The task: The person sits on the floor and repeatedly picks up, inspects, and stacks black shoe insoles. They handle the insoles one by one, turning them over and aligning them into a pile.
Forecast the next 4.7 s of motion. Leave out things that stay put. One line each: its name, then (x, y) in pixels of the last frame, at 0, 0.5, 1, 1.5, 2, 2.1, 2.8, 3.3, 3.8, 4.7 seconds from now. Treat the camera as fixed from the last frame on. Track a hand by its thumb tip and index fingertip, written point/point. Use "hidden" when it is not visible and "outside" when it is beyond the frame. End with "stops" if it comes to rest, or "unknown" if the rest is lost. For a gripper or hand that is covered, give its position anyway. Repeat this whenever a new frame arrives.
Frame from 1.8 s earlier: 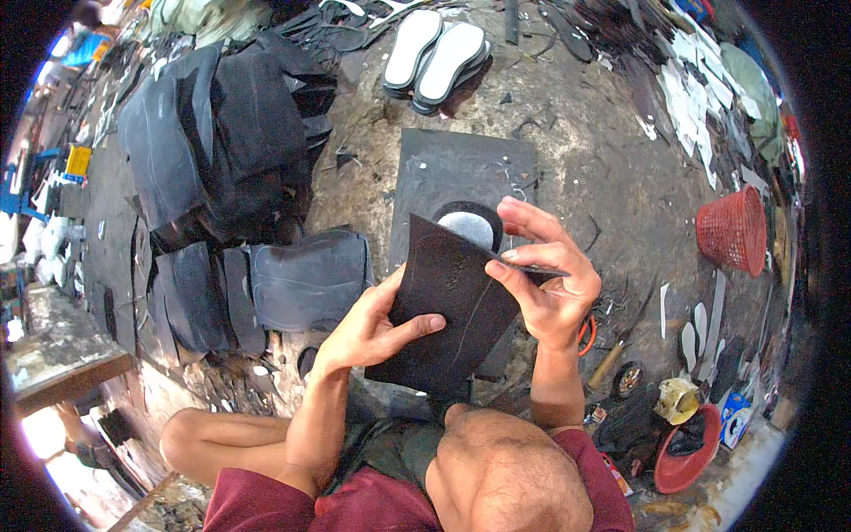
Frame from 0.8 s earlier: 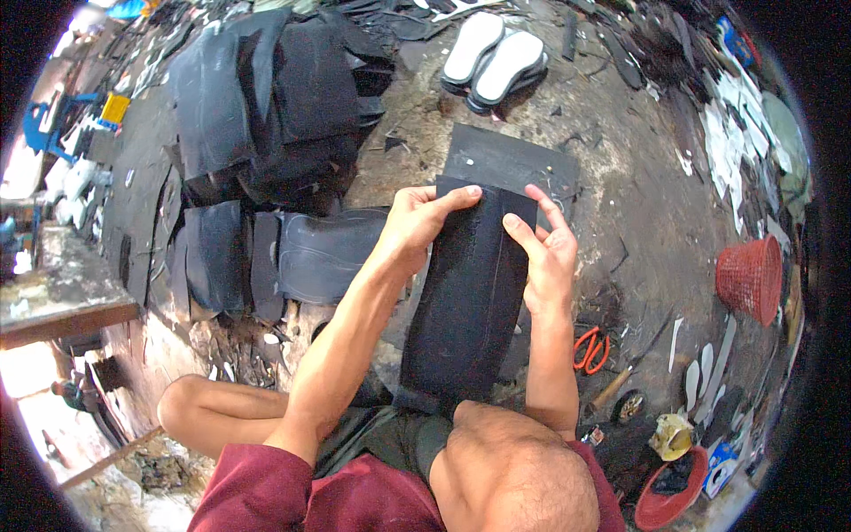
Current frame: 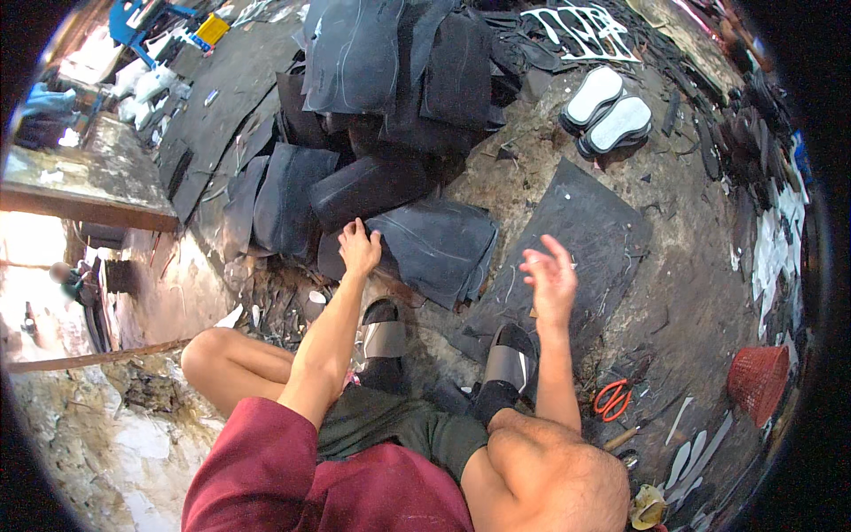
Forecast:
black rubber sheet with traced sole outlines: (370, 189) (377, 188) (297, 201) stops
black rubber sheet with traced sole outlines: (432, 249) (432, 249) (430, 244) (479, 258) (579, 290) (599, 289) (529, 253) (568, 264) stops
stack of white and black insoles: (592, 98) (592, 98) (592, 98) (592, 98) (592, 98) (592, 98) (592, 98) (604, 94) (576, 89) (577, 95)
black insole with white face: (618, 124) (618, 124) (618, 124) (618, 124) (618, 124) (618, 124) (618, 124) (628, 123) (656, 180) (645, 278)
left hand: (371, 232)/(353, 220) (336, 222)/(328, 189) (367, 234)/(351, 226) (491, 293)/(492, 287) (463, 265)/(459, 247) (484, 267)/(479, 250) (492, 272)/(484, 254) (576, 120)/(551, 102) (534, 106)/(520, 84) (557, 304)/(577, 276)
right hand: (531, 257)/(542, 239) (520, 274)/(525, 258) (509, 272)/(514, 257) (500, 262)/(519, 247) (624, 318)/(636, 311) (614, 334)/(618, 329) (577, 267)/(595, 243) (603, 146)/(627, 159) (654, 215)/(663, 212) (626, 351)/(647, 310)

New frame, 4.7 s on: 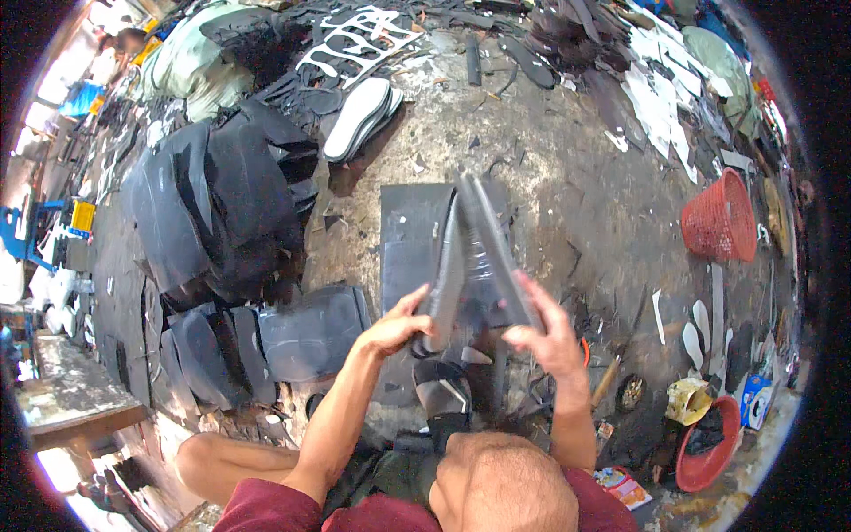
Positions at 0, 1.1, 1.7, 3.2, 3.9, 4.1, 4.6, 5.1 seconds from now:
black rubber sheet with traced sole outlines: (423, 279) (423, 279) (452, 275) (446, 263) (448, 265) (436, 265) (367, 331) (364, 360)
black insole with white face: (445, 273) (315, 296) (618, 273) (452, 301) (450, 298) (438, 308) (434, 296) (428, 279)
black insole with white face: (499, 253) (528, 220) (553, 181) stops
left hand: (431, 328)/(445, 284) (328, 334)/(344, 302) (444, 310)/(454, 285) (398, 306)/(386, 296) (399, 303)/(388, 293) (374, 296)/(384, 292) (346, 275)/(410, 258) (354, 285)/(427, 281)
right hand: (520, 332)/(526, 275) (551, 282)/(549, 239) (672, 280)/(684, 268) (509, 301)/(514, 287) (507, 302)/(520, 287) (482, 331)/(484, 309) (421, 296)/(426, 262) (437, 320)/(443, 305)

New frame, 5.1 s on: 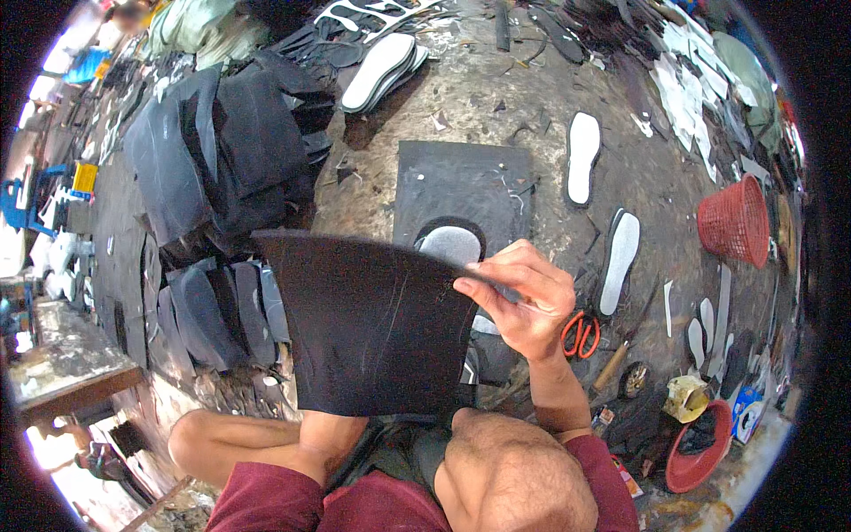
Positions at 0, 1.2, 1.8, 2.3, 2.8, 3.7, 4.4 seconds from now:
black rubber sheet with traced sole outlines: (379, 326) (436, 255) (468, 240) (468, 240) (468, 240) (422, 260) (364, 317)
black insole with white face: (449, 243) hidden (468, 223) (468, 223) (468, 223) hidden hidden
black insole with white face: (582, 158) (582, 158) (580, 149) (495, 263) (476, 260) hidden (418, 242)
left hand: (373, 243)/(452, 245) (426, 249)/(424, 231) (455, 310)/(453, 285) (442, 283)/(432, 265) (423, 268)/(413, 257) (389, 239)/(412, 224) (380, 220)/(419, 184)
right hand: (464, 286)/(473, 269) (456, 238)/(481, 200) (566, 184)/(602, 171) (543, 271)/(559, 246) (529, 268)/(538, 252) (441, 388)/(425, 372) (457, 334)/(472, 287)

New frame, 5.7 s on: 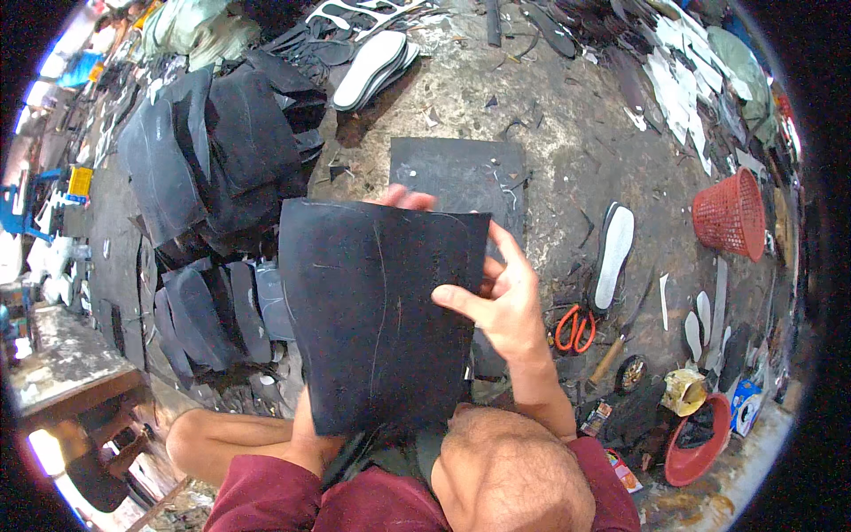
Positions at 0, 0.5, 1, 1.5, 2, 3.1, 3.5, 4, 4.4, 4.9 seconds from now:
black rubber sheet with traced sole outlines: (383, 313) (420, 309) (371, 282) (160, 302) stops
black rubber sheet with traced sole outlines: (271, 301) (271, 301) (271, 301) (320, 290) (239, 309) (458, 270) (456, 254) stops
black insole with white face: hidden hidden hidden hidden hidden hidden hidden (465, 258) (466, 274) (343, 252)
black insole with white face: (613, 257) (613, 257) (613, 257) (613, 257) (613, 257) (613, 257) (618, 239) (481, 259) (484, 267) (587, 273)
left hand: (331, 215)/(376, 178) (396, 280)/(403, 228) (285, 230)/(296, 227) (268, 327)/(272, 336) (263, 332)/(255, 316) (242, 316)/(228, 309) (375, 290)/(361, 266) (484, 315)/(465, 268) (461, 312)/(476, 282) (318, 290)/(339, 269)
right hand: (438, 289)/(471, 217) (447, 252)/(438, 243) (449, 252)/(434, 216) (370, 254)/(368, 233) (278, 337)/(276, 315) (528, 255)/(523, 255) (592, 271)/(621, 258) (481, 330)/(490, 286) (487, 325)/(491, 286) (613, 328)/(618, 279)

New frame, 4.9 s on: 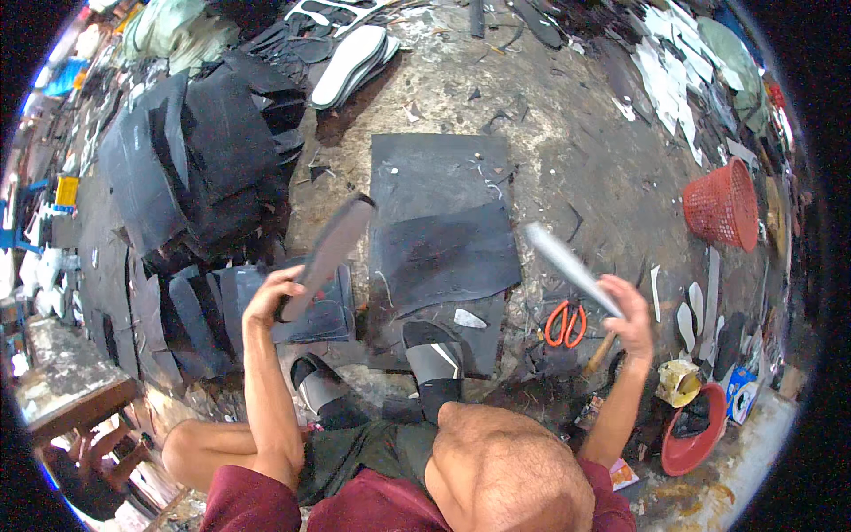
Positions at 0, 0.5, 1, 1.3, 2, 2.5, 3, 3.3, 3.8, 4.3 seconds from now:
black rubber sheet with traced sole outlines: (445, 255) (439, 261) (443, 232) (429, 236) (432, 207) (429, 220) (429, 220) (429, 220) (429, 220) (479, 230)
black insole with white face: (326, 255) (315, 230) (301, 234) (436, 317) (598, 192) (452, 240) (443, 257) (444, 256) (454, 251) hidden
black insole with white face: (574, 270) (597, 254) stops
left hand: (302, 295)/(323, 273) (296, 251)/(330, 239) (310, 274)/(317, 245) (402, 336)/(422, 315) (409, 213)/(412, 204) (389, 253)/(379, 243) (385, 277)/(377, 274) (387, 276)/(378, 273) (434, 279)/(438, 262) (409, 249)/(434, 250)
right hand: (603, 324)/(607, 275) (447, 245)/(439, 219) (462, 257)/(473, 254) (515, 293)/(517, 260) (635, 250)/(645, 243) (517, 232)/(523, 208) (496, 246)/(503, 222) (496, 244)/(503, 222) (493, 242)/(502, 224) (481, 283)/(497, 248)

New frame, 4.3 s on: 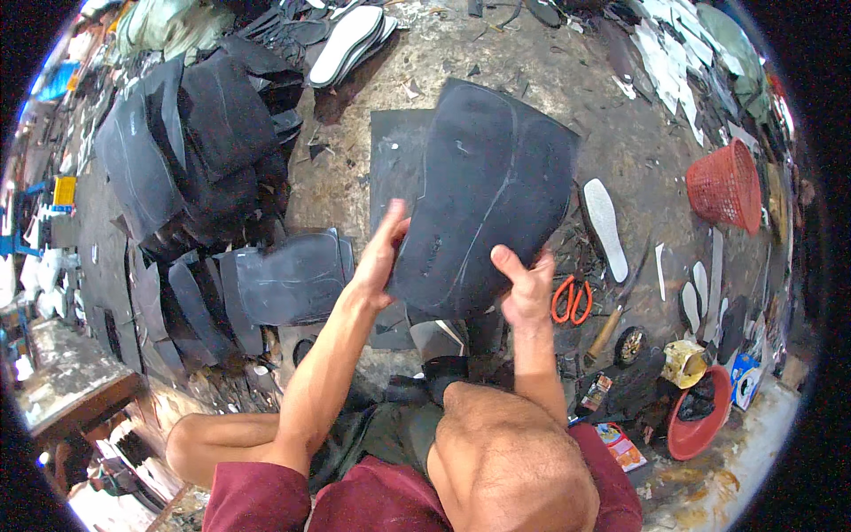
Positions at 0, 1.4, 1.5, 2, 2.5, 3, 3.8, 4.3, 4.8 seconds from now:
black rubber sheet with traced sole outlines: (485, 199) (436, 215) (436, 215) (436, 215) (436, 215) (355, 272) (316, 333) (346, 319) (381, 298)
black insole with white face: (605, 230) (451, 240) (448, 240) (440, 237) (438, 235) (428, 238) (384, 254) hidden hidden
left hand: (414, 219)/(438, 222) (401, 248)/(389, 235) (392, 246)/(379, 235) (384, 243)/(373, 234) (381, 240)/(369, 232) (344, 222)/(360, 211) (313, 195)/(409, 168) (336, 183)/(391, 144) (347, 268)/(346, 208)
right hand: (488, 253)/(503, 218) (516, 236)/(530, 206) (507, 240)/(518, 215) (496, 237)/(508, 217) (494, 238)/(517, 221) (421, 350)/(425, 336) (415, 295)/(429, 284) (392, 285)/(445, 194) (394, 269)/(394, 213)

